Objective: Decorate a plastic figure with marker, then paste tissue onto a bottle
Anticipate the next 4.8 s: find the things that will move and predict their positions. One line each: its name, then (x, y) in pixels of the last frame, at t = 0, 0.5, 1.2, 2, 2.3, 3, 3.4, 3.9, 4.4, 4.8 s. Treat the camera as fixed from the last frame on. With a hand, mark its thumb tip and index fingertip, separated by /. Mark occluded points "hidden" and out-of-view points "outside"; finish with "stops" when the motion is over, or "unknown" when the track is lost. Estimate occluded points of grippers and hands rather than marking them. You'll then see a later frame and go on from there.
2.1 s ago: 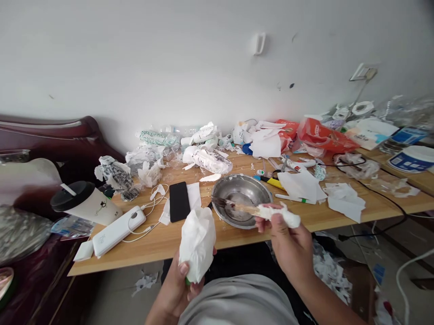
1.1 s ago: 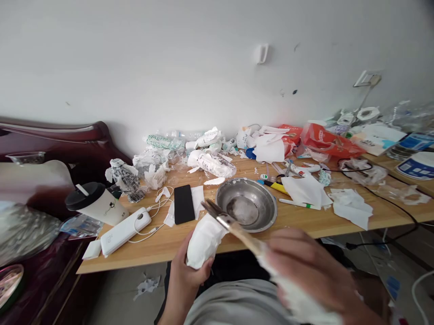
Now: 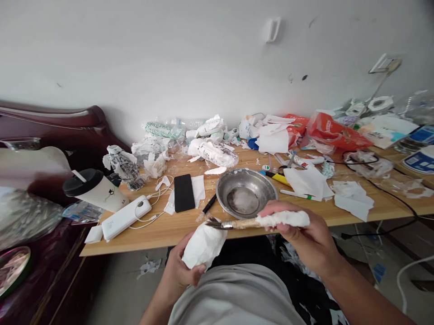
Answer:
tissue-covered bottle with green cap: (204, 246) (200, 242) (198, 235) (201, 231) (204, 225) (202, 219) (190, 217) (190, 215) (186, 214) (195, 207)
paintbrush with tissue-wrapped handle: (259, 221) (277, 214) (259, 247) (280, 247) (257, 245) (244, 271) (243, 252) (259, 260) (255, 234) (253, 219)
left hand: (207, 265)/(204, 233) (202, 259)/(199, 229) (202, 250)/(199, 226) (208, 245)/(194, 223) (214, 239)/(198, 215) (190, 226)/(195, 214) (185, 232)/(187, 213) (200, 241)/(189, 213) (195, 234)/(186, 217) (204, 228)/(202, 226)
right hand: (277, 219)/(263, 214) (290, 228)/(275, 215) (276, 257)/(260, 242) (277, 263)/(261, 244) (261, 256)/(249, 240) (264, 294)/(240, 276) (251, 265)/(239, 252) (268, 274)/(256, 257) unknown

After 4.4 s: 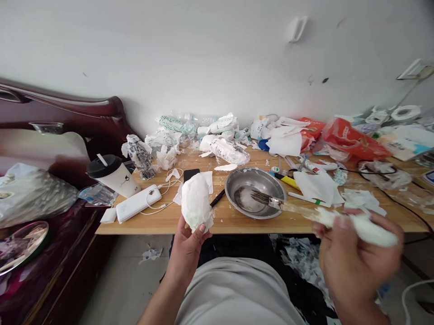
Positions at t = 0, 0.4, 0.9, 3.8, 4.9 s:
tissue-covered bottle with green cap: (197, 203) (205, 198) (198, 209) (200, 215) (194, 206)
paintbrush with tissue-wrapped handle: (263, 228) (261, 216) stops
white tissue sheet: (317, 187) (317, 187) (317, 187) hidden (229, 201)
left hand: (205, 222)/(196, 206) (213, 218)/(211, 216) (222, 225)/(224, 221) (203, 236)/(207, 237) (195, 233)/(194, 225)

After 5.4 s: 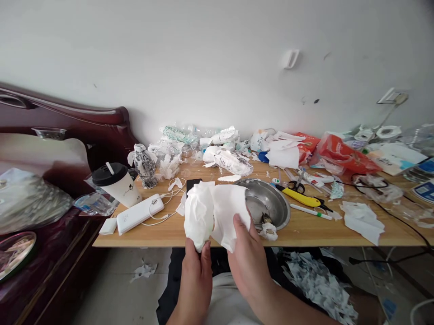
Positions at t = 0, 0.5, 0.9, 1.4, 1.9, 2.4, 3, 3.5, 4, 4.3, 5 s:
tissue-covered bottle with green cap: (199, 216) (200, 221) (201, 228) (212, 256) (199, 265) (204, 283) (207, 289) (208, 291) (206, 295) stops
white tissue sheet: (229, 213) (216, 240) (219, 215) (223, 263) (219, 263) (218, 279) (216, 285) (217, 288) (212, 290) (213, 287) (216, 297)
left hand: (208, 241)/(207, 240) (204, 248)/(197, 232) (197, 258)/(189, 242) (161, 239)/(173, 224) (183, 247)/(205, 237) (196, 282)/(190, 247) (202, 272)/(194, 243) (175, 259)/(182, 235) (193, 246)/(195, 231) (192, 245)/(204, 244) (199, 248)/(215, 245)
right hand: (234, 225)/(244, 200) (237, 227)/(214, 205) (206, 229)/(210, 196) (234, 215)/(199, 214) (233, 222)/(210, 210) (224, 236)/(206, 219) (225, 251)/(209, 239) (231, 247)/(222, 226) (207, 243)/(197, 227) (228, 256)/(212, 230) (274, 225)/(270, 215)

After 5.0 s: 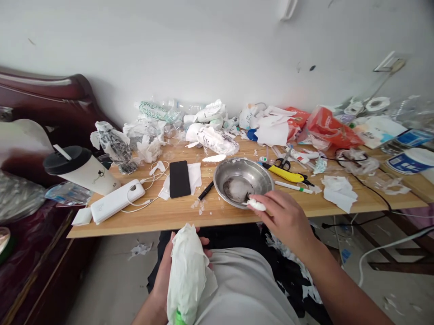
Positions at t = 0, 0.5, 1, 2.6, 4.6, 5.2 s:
tissue-covered bottle with green cap: (187, 275) (190, 239) (199, 225) (196, 251) (192, 243) (194, 238)
paintbrush with tissue-wrapped handle: (254, 202) (253, 175) (268, 165) hidden hidden (213, 252)
white tissue sheet: (197, 275) (200, 246) (209, 232) (210, 256) (203, 241) (195, 223)
left hand: (180, 232)/(197, 228) (186, 213)/(200, 202) (192, 197)/(207, 188) (188, 219)/(203, 213) (179, 214)/(196, 211) (171, 215)/(187, 210)
right hand: (256, 204)/(252, 195) (255, 174)/(255, 177) (272, 165)/(275, 172) unknown

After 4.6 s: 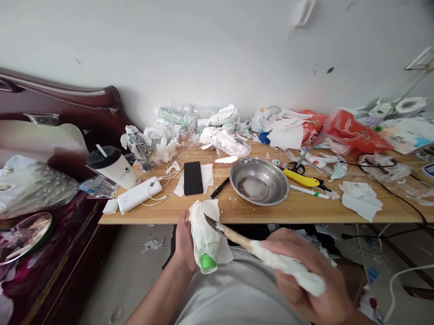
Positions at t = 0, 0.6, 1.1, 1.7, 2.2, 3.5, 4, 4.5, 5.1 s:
tissue-covered bottle with green cap: (205, 236) (207, 231) (209, 231) (201, 217) (198, 221) hidden hidden (206, 244) (211, 248)
paintbrush with tissue-wrapped handle: hidden (226, 238) (238, 250) (233, 289) (295, 243) (256, 263) (263, 275) (277, 225) (289, 186)
white tissue sheet: (214, 235) (208, 217) (209, 218) (203, 212) (207, 219) hidden hidden (220, 238) (226, 240)
left hand: (193, 209)/(208, 207) (186, 208)/(200, 205) (193, 205)/(205, 207) (185, 199)/(194, 204) (184, 199)/(198, 197) unknown

